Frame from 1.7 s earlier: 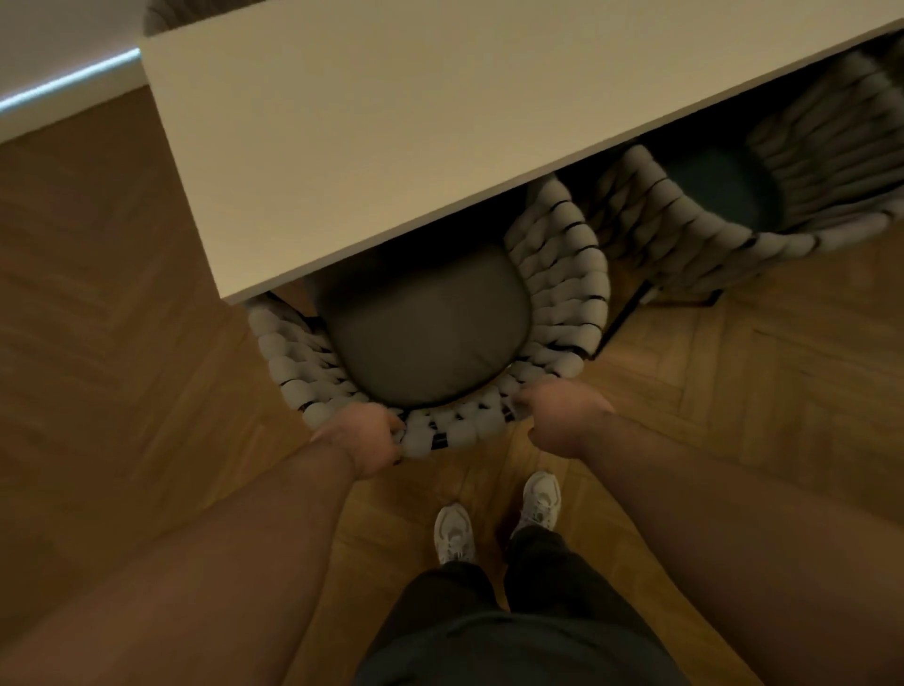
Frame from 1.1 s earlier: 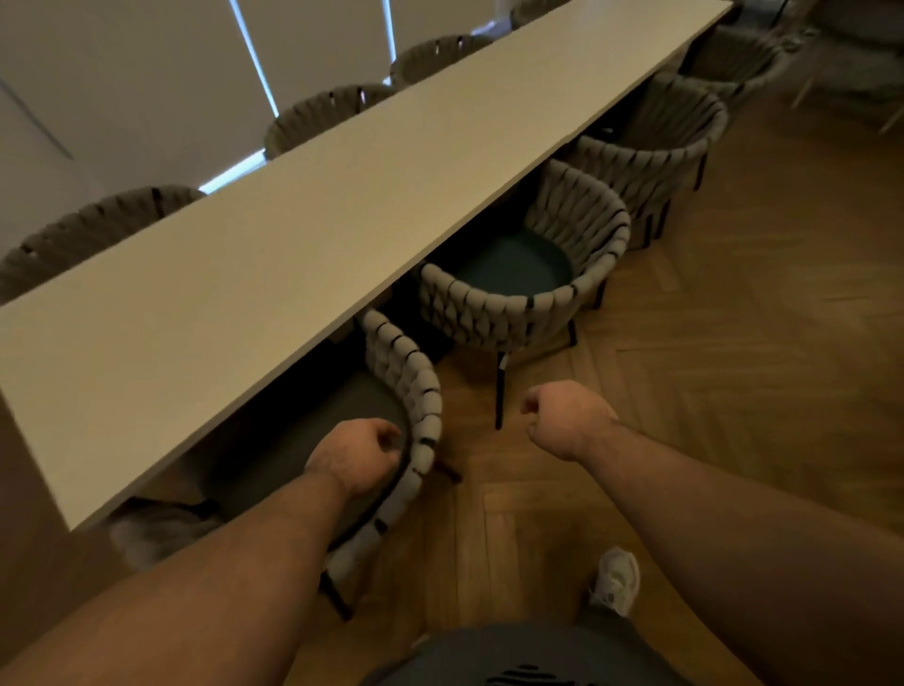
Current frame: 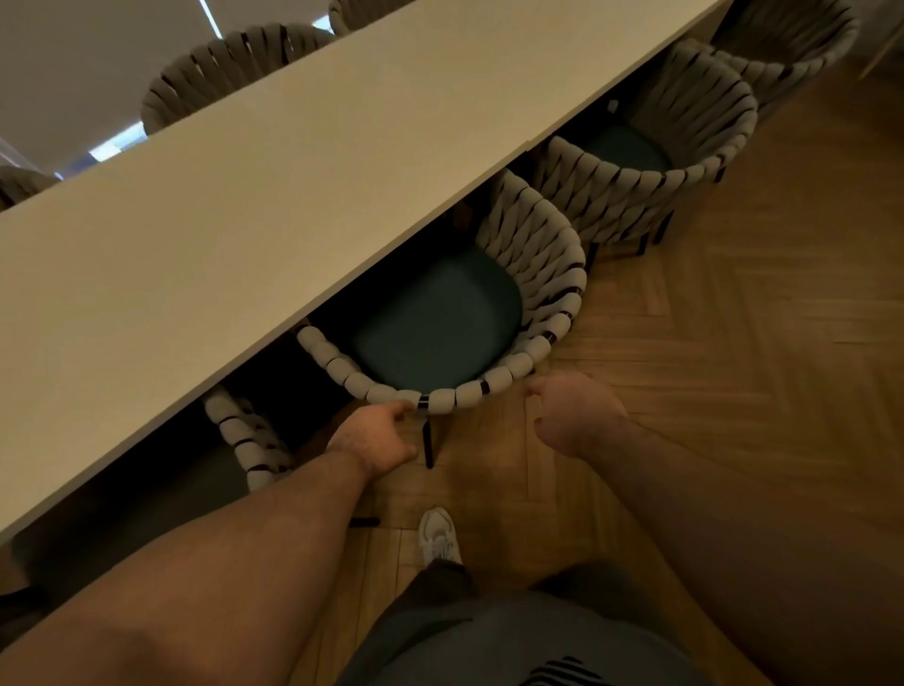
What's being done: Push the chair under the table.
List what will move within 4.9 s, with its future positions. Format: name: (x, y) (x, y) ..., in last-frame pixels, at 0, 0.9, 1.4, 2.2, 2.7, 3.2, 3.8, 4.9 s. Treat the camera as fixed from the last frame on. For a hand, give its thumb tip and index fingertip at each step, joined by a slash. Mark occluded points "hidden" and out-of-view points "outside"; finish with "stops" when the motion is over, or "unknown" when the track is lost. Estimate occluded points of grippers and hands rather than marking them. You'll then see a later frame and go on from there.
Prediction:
woven chair with green cushion: (445, 314) (452, 317) (456, 316) (463, 306) (461, 308) (465, 299) (464, 287) (464, 287)
left hand: (414, 451)/(412, 400) (494, 408)/(468, 376) (481, 401)/(482, 399) (494, 377)/(498, 370) (485, 378)/(485, 376) (516, 364)/(507, 364) (712, 226)/(699, 216) (714, 174)/(686, 150)
right hand: (545, 412)/(522, 389) (568, 331)/(532, 309) (569, 323)/(557, 330) (575, 303)/(571, 306) (576, 304)/(573, 307) (635, 300)/(600, 294) (829, 213)/(812, 212) (780, 137)/(752, 128)

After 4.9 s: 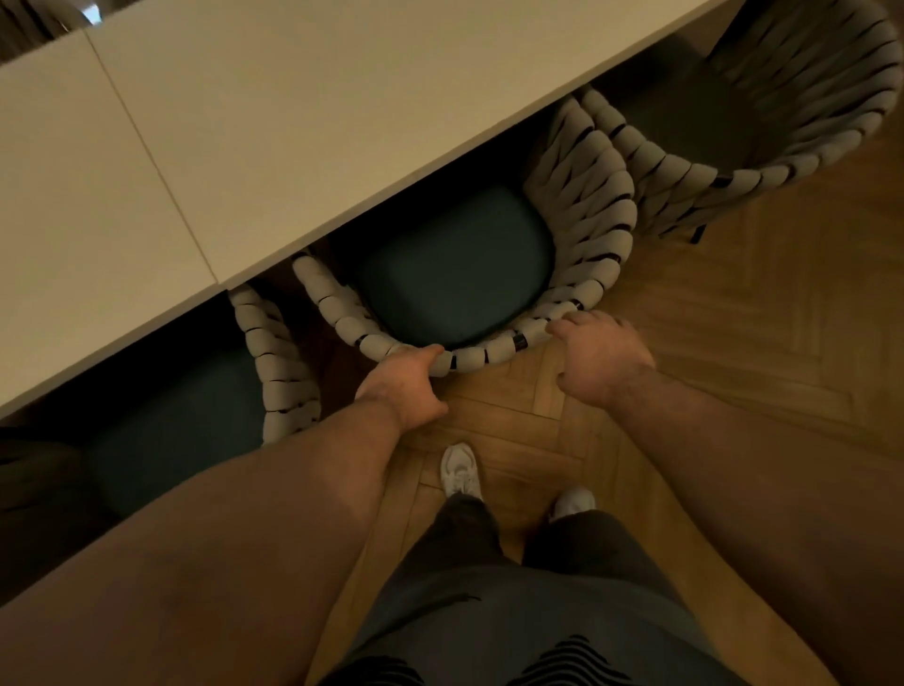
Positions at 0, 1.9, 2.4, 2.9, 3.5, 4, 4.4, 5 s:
woven chair with green cushion: (466, 262) (448, 291) (436, 291) (431, 285) (425, 274) stops
woven chair with gray cushion: (734, 113) (734, 113) (734, 113) (734, 113) (734, 113) (734, 113) (734, 113) (756, 73)
left hand: (446, 404)/(441, 341) (408, 402)/(409, 397) (400, 391)/(404, 380) (407, 394)/(410, 372) (577, 301)/(579, 275) (761, 269)/(754, 226) (763, 215)/(742, 156) (778, 197)/(730, 155)
right hand: (569, 364)/(551, 325) (541, 326)/(514, 333) (543, 326)/(527, 333) (586, 327)/(573, 331) (810, 278)/(808, 289) outside outside/(901, 155) (867, 132)/(828, 127)

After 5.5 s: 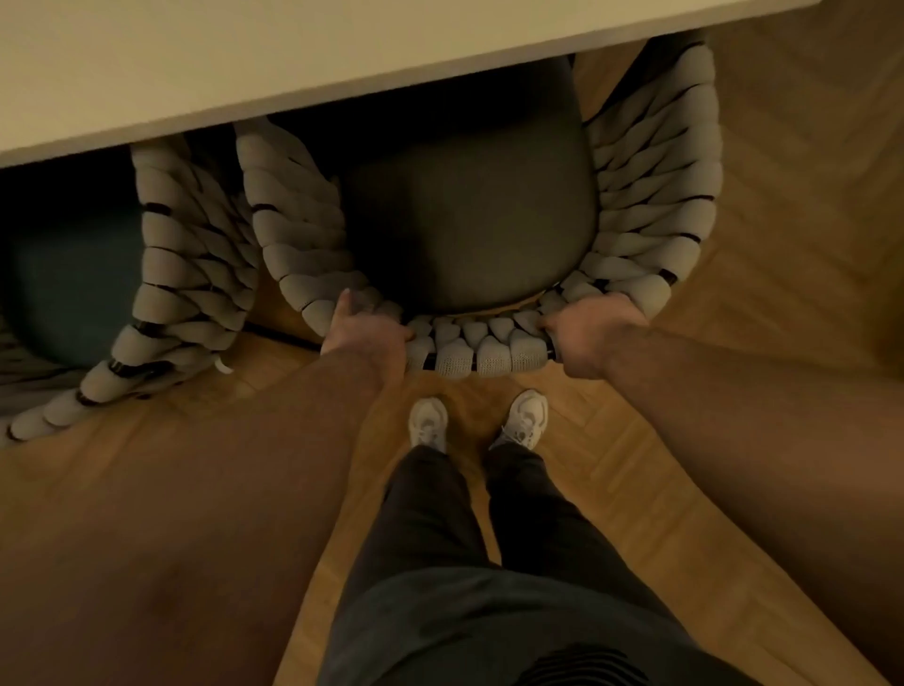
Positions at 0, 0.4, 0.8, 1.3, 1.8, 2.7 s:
woven chair with gray cushion: (473, 219) (476, 213) (484, 231) (527, 241) (525, 195) (529, 194)
left hand: (394, 365)/(414, 329) (393, 360)/(418, 329) (399, 393)/(432, 362) (458, 396)/(488, 364) (487, 335)/(510, 306) (471, 350)/(477, 323)
right hand: (573, 350)/(552, 336) (572, 352)/(555, 341) (581, 395)/(571, 390) (639, 404)/(626, 400) (652, 322)/(643, 323) (648, 323)/(636, 322)

